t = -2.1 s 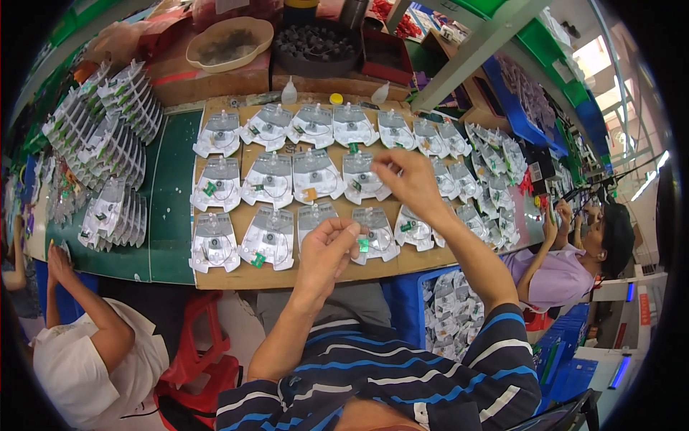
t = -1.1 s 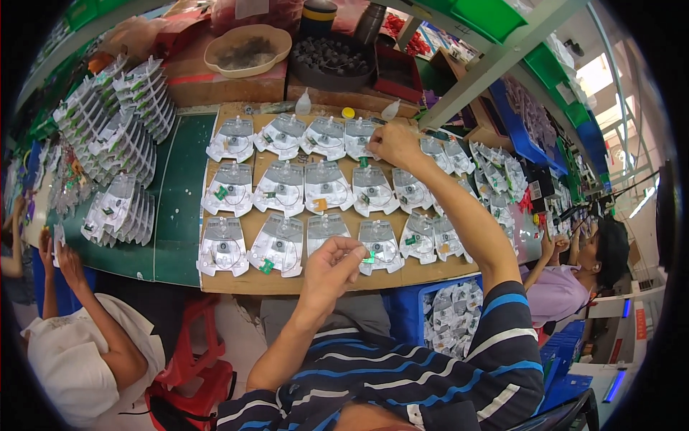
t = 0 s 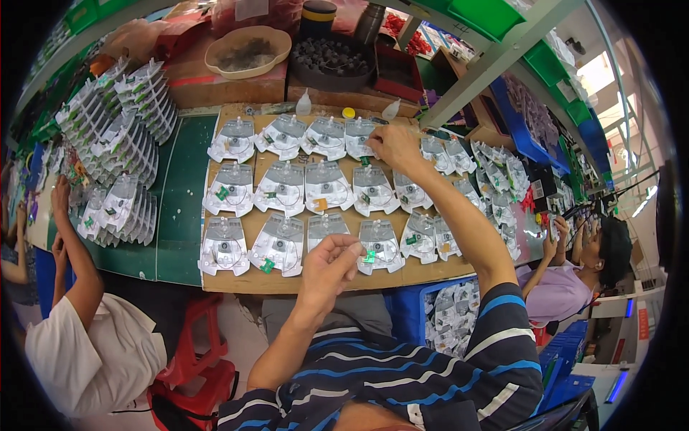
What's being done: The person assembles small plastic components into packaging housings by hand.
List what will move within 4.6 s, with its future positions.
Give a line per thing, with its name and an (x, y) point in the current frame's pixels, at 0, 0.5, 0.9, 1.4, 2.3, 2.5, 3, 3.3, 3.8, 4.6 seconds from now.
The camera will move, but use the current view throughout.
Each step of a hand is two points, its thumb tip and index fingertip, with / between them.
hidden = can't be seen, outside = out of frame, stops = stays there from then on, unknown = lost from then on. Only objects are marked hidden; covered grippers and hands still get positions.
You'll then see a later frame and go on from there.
bunch of small metal springs: (344, 250) (354, 249) (366, 267) (356, 276) (363, 291) (359, 291) (349, 289) (342, 291) (320, 298) (332, 294)
left hand: (357, 246)/(358, 242) (356, 246)/(354, 246) (373, 264)/(375, 267) (368, 276)/(369, 273) (365, 286)/(372, 280) (362, 289)/(368, 280) (356, 288)/(366, 280) (347, 292)/(354, 285) (328, 296)/(332, 278) (345, 301)/(345, 259)
right hand: (371, 143)/(376, 143) (371, 245)/(369, 254) (393, 200)/(393, 192) (375, 197)/(382, 195) (397, 256)/(396, 250) (389, 256)/(390, 251) (382, 268)/(385, 260) (360, 296)/(354, 288) (341, 252)/(345, 246) (351, 309)/(334, 298)

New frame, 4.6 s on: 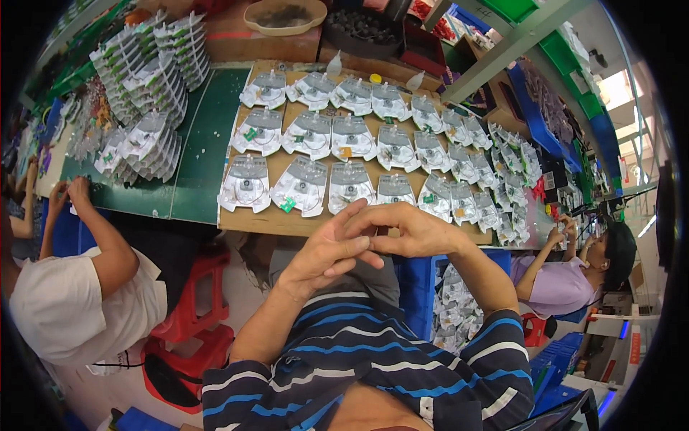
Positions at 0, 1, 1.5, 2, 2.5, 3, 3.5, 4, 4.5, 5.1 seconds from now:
bunch of small metal springs: (351, 237) (320, 232) (330, 220) (349, 187) (340, 172) (325, 176) (306, 179) (298, 177) (289, 183) (305, 185)
left hand: (365, 241)/(366, 205) (331, 212)/(336, 194) (316, 170)/(360, 166) (343, 180)/(356, 169) (334, 165)/(342, 164) (326, 172)/(335, 168) (317, 178)/(320, 169) (306, 175)/(310, 165) (290, 178)/(301, 168) (297, 185)/(301, 171)
right hand: (371, 249)/(354, 238) (362, 148)/(361, 125) (347, 221)/(331, 205) (363, 185)/(359, 178) (372, 125)/(373, 119) (360, 104)/(362, 102) (347, 120)/(349, 117) (326, 139)/(322, 132) (320, 96)/(318, 92) (316, 181)/(313, 169)

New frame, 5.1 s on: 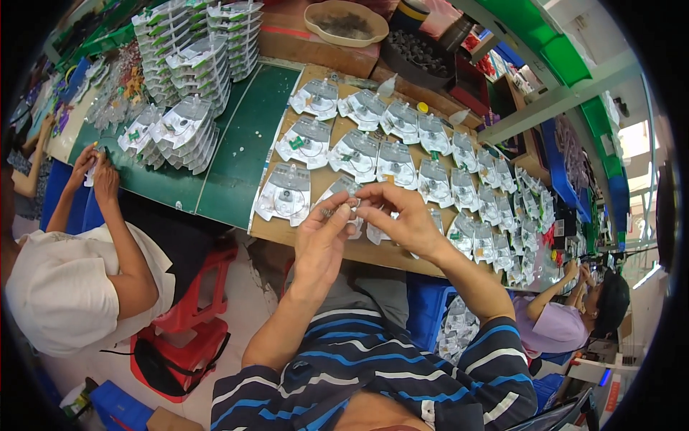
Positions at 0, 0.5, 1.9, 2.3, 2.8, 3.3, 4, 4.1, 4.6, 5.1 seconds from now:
bunch of small metal springs: (349, 209) (343, 212) (349, 249) (341, 248) (334, 250) (325, 247) (326, 251) (327, 253) (290, 241) (273, 238)
left hand: (343, 209)/(346, 194) (335, 213)/(345, 204) (344, 249)/(354, 241) (334, 247)/(346, 244) (336, 244)/(349, 238) (323, 243)/(338, 229) (327, 249)/(343, 240) (331, 253)/(342, 243) (294, 241)/(307, 233) (274, 233)/(290, 223)
right hand: (363, 209)/(360, 195) (361, 210)/(358, 200) (360, 255)/(356, 239) (352, 258)/(349, 247) (349, 218)/(346, 210) (356, 247)/(360, 250) (355, 258)/(352, 250) (353, 261)/(350, 253) (315, 219)/(309, 211) (297, 208)/(289, 200)

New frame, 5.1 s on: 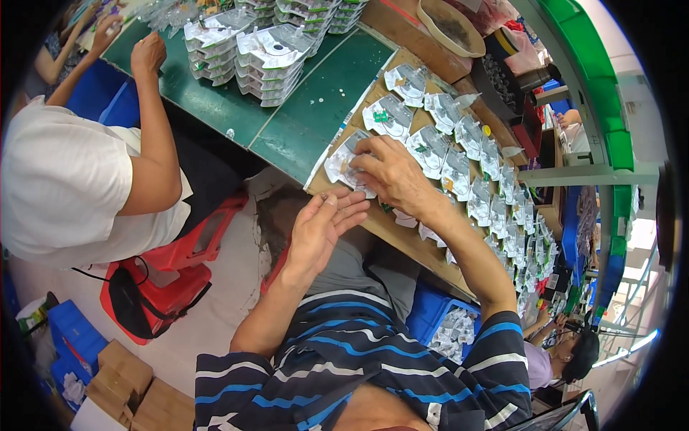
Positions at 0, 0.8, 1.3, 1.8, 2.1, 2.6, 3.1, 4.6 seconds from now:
bunch of small metal springs: (328, 199) (364, 214) (358, 204) (360, 190) (383, 199) (392, 197) (384, 201) hidden
left hand: (333, 195)/(349, 190) (367, 214)/(378, 201) (364, 202)/(377, 196) (361, 188)/(368, 168) (378, 199)/(386, 177) (384, 194)/(390, 182) (389, 199)/(397, 189) (400, 224)/(410, 217)
right hand: (364, 177)/(360, 167) (417, 165)/(418, 156) (391, 129)/(389, 123) (408, 160)/(405, 165) (405, 197)/(389, 214) (412, 208)/(413, 194) (432, 91)/(432, 85) (400, 90)/(398, 84)

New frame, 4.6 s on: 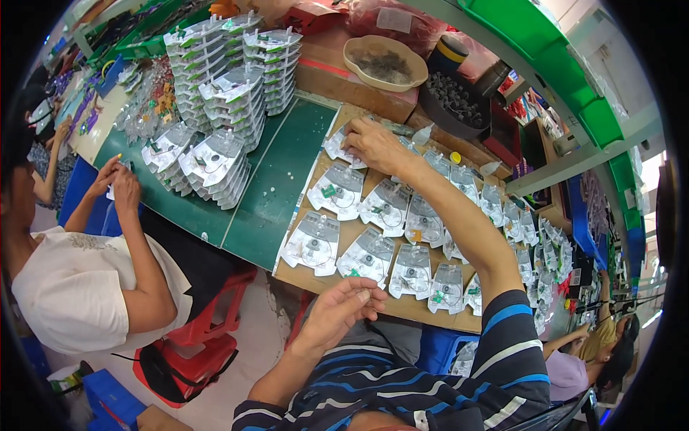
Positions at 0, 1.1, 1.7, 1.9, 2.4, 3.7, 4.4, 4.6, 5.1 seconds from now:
white and clear plastic housing: (312, 244) (312, 244) (312, 244) (312, 244) (290, 265) (453, 402) (454, 390) (456, 384) (479, 355)
white and clear plastic housing: hidden (514, 306) (514, 306) (514, 306) (513, 297) (448, 423) (474, 419) stops
left hand: (364, 294)/(377, 283) (505, 129)/(497, 122) (260, 237)/(252, 220) (264, 230)/(260, 219) (235, 258)/(237, 233) (443, 383)/(447, 380) (433, 398)/(437, 388) (437, 395)/(441, 385) (469, 348)/(475, 341)
right hand: (351, 152)/(349, 146) (492, 336)/(492, 335) (504, 329)/(509, 327) (500, 327)/(507, 325) (514, 302)/(514, 304) (433, 428)/(432, 428) (448, 403)/(448, 397) (457, 396)/(454, 392) (469, 372)/(468, 367)

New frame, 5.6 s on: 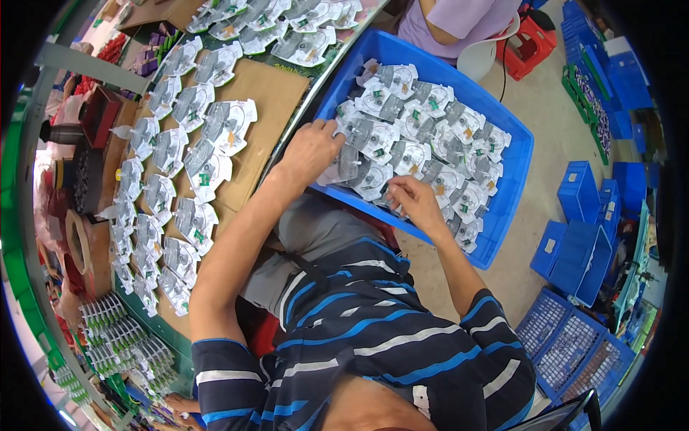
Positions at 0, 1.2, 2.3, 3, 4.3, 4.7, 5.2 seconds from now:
white housing with orange piece: (229, 125) (229, 125) (385, 191) (392, 193) hidden hidden hidden
white housing with green piece: (175, 292) (175, 292) (175, 292) (218, 282) (427, 196) hidden hidden
white housing with green piece: (207, 169) (207, 169) (207, 169) (207, 169) (207, 169) (207, 169) (327, 164)
left hand: (326, 145)/(334, 137) (364, 193)/(354, 183) (178, 314)/(177, 310) (201, 308)/(195, 295) (410, 196)/(419, 180) (219, 277)/(214, 272) (182, 278)/(183, 271)
right hand: (392, 187)/(388, 185) (299, 111)/(301, 101) (378, 195)/(376, 193) (407, 142)/(402, 136) (445, 200)/(446, 188) (280, 172)/(280, 152) (362, 134)/(351, 126)

